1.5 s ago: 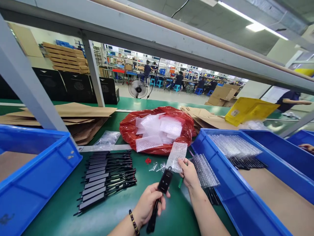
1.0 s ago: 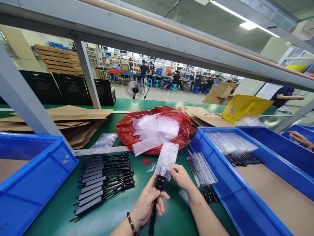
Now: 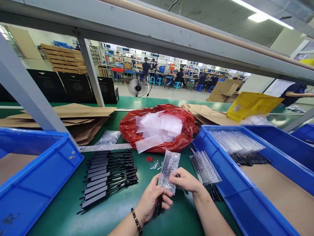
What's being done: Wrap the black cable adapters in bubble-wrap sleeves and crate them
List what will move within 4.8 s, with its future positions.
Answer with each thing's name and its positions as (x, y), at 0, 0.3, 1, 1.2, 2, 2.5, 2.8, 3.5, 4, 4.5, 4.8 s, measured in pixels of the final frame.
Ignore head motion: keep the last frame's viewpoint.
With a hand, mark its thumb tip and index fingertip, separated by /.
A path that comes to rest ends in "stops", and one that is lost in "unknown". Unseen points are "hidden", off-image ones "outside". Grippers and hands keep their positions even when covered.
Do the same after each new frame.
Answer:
black cable adapter: (165, 180) (166, 178) (161, 184) (164, 188) (183, 179) (197, 177) (195, 179) hidden hidden hidden hidden
bubble-wrap sleeve: (169, 171) (170, 170) (163, 184) (167, 192) (183, 172) (196, 168) (192, 171) hidden hidden hidden hidden
green utility knife: (185, 191) (185, 189) (182, 192) (178, 187) (207, 182) (223, 180) (217, 175) (192, 182) (172, 187) (168, 192) hidden
black cable adapter: (97, 199) (97, 199) (97, 199) (97, 199) (97, 199) (97, 199) (97, 199) (96, 203) (150, 176) (153, 175) (155, 182)
left hand: (167, 186)/(164, 175) (168, 192)/(167, 178) (168, 191)/(169, 186) (173, 199)/(172, 197) (170, 192)/(168, 184) (169, 191)/(168, 186) (172, 203)/(174, 203) outside (152, 173)/(157, 173) (153, 172)/(157, 174) (149, 172)/(160, 176)
right hand: (169, 178)/(173, 184) (171, 175)/(176, 182) (165, 183)/(169, 186) (167, 173)/(171, 180) (184, 168)/(185, 174) (197, 163)/(198, 165) (187, 158)/(189, 160) (118, 191)/(119, 192) (161, 185)/(165, 189) (160, 195)/(167, 199) (163, 182)/(165, 181)

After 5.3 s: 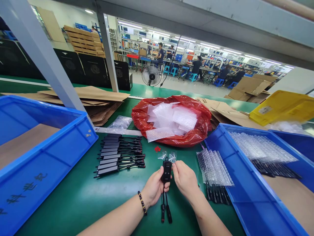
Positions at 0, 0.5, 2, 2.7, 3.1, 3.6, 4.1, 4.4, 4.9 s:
green utility knife: hidden hidden (175, 158) (182, 166) (187, 172) (195, 171) (191, 179) (189, 185) (194, 179)
black cable adapter: (166, 173) (167, 173) (158, 167) (161, 163) (164, 163) (169, 168) (172, 176) (170, 172) (179, 164)
bubble-wrap sleeve: (159, 134) (159, 134) (159, 134) (160, 132) (174, 151) (200, 146) (180, 158) (176, 159) (186, 156)
left hand: (163, 164)/(170, 171) (164, 165)/(170, 171) (159, 163)/(161, 164) (166, 170)/(165, 168) (168, 172)/(169, 167) (170, 178)/(173, 174) (174, 181)/(174, 164) (172, 176)/(170, 161) (176, 181)/(175, 172)
right hand: (174, 164)/(174, 171) (174, 164)/(174, 172) (172, 158)/(173, 161) (166, 135)/(165, 134) (181, 152)/(181, 153) (195, 151)/(195, 153) (185, 157)/(187, 168) (177, 168)/(180, 175) (184, 161)/(187, 170)

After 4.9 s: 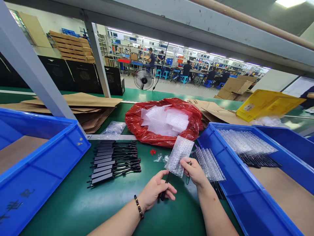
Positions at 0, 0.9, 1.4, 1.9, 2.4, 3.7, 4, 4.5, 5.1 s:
green utility knife: (188, 178) hidden hidden hidden (221, 187) (174, 202) stops
black cable adapter: (173, 165) (168, 184) (161, 178) (192, 170) hidden hidden hidden hidden hidden
bubble-wrap sleeve: (180, 156) (169, 185) (161, 174) (192, 163) hidden hidden hidden hidden hidden
bunch of bubble-wrapped adapters: (210, 170) (210, 170) (210, 170) (210, 170) (210, 170) (202, 172) (194, 183) (194, 204) (200, 210)
left hand: (171, 182)/(170, 174) (173, 190)/(174, 184) (168, 180)/(168, 174) (171, 181)/(170, 181) (163, 171)/(164, 175) (196, 163)/(194, 159) (190, 157)/(190, 156) (202, 174)/(207, 179) (196, 162)/(199, 166)
right hand: (178, 162)/(182, 170) (171, 165)/(174, 175) (162, 171)/(164, 179) (195, 162)/(195, 165) (188, 167)/(192, 166) (207, 156)/(215, 150) (214, 188)/(217, 168) (213, 227)/(200, 182) outside/(205, 190)

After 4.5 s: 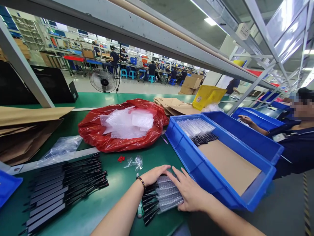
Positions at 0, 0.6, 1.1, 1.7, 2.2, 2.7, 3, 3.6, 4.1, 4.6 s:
green utility knife: (140, 205) (140, 205) (140, 205) (140, 205) (140, 205) (140, 205) (140, 205) (133, 193) (124, 179) (123, 208)
bunch of bubble-wrapped adapters: (164, 195) (170, 197) (212, 151) (218, 168) (220, 170) (223, 173) (215, 168) (215, 168) hidden hidden
black cable adapter: (52, 216) (52, 216) (52, 216) (52, 216) (52, 216) (52, 216) (52, 216) (52, 222) (52, 227) (104, 195)
left hand: (167, 165)/(173, 168) (161, 156)/(166, 159) (161, 156)/(165, 158) (161, 157)/(165, 159) (161, 157)/(165, 159) (162, 157)/(165, 159) (165, 159)/(167, 162) (63, 204)/(65, 207) outside (106, 181)/(101, 183)
right hand: (181, 206)/(167, 173) (190, 219)/(172, 178) (224, 172)/(224, 141) (218, 184)/(215, 156) (228, 195)/(216, 158) (218, 176)/(218, 157) (224, 173)/(228, 150) (133, 198)/(139, 194) (126, 182)/(123, 182) (114, 213)/(119, 218)

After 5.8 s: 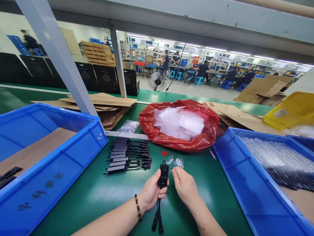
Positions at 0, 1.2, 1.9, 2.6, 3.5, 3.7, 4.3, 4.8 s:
green utility knife: hidden hidden hidden hidden (192, 128) (202, 160) (192, 192) (190, 197)
black cable adapter: (163, 177) (164, 178) (164, 178) (162, 171) (165, 172) (166, 173) (170, 181) (170, 177)
bubble-wrap sleeve: hidden hidden hidden (191, 123) (188, 121) (198, 134) (181, 163) (176, 167)
left hand: (161, 167)/(166, 177) (162, 169)/(166, 175) (162, 169)/(166, 177) (168, 183)/(166, 174) (169, 181)/(170, 178) (169, 182)/(171, 180) (172, 188)/(174, 170) (172, 181)/(173, 181)
right hand: (173, 170)/(172, 176) (172, 169)/(172, 178) (171, 168)/(172, 178) (178, 159)/(182, 160) (190, 130)/(192, 132) (193, 138)/(194, 143) (181, 168)/(183, 177) (177, 173)/(183, 182)

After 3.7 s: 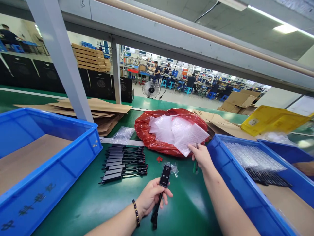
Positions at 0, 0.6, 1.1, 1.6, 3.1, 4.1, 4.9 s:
green utility knife: (195, 164) (188, 193) (187, 198) hidden hidden (252, 204) (158, 170)
black cable adapter: (165, 177) (167, 184) (167, 181) (171, 180) (185, 190) (220, 185) (218, 185)
bubble-wrap sleeve: (191, 140) (177, 167) (173, 170) (177, 175) (182, 179) (216, 176) (219, 179)
left hand: (167, 186)/(168, 185) (170, 191)/(171, 174) (170, 185)/(170, 185) (174, 192)/(173, 182) (172, 192)/(170, 186) (171, 190)/(170, 187) (174, 214)/(170, 221)
right hand: (187, 143)/(188, 148) (178, 172)/(179, 181) (175, 176)/(179, 186) (175, 180)/(181, 191) (188, 184)/(190, 190) (226, 178)/(223, 178) (134, 174)/(134, 175)

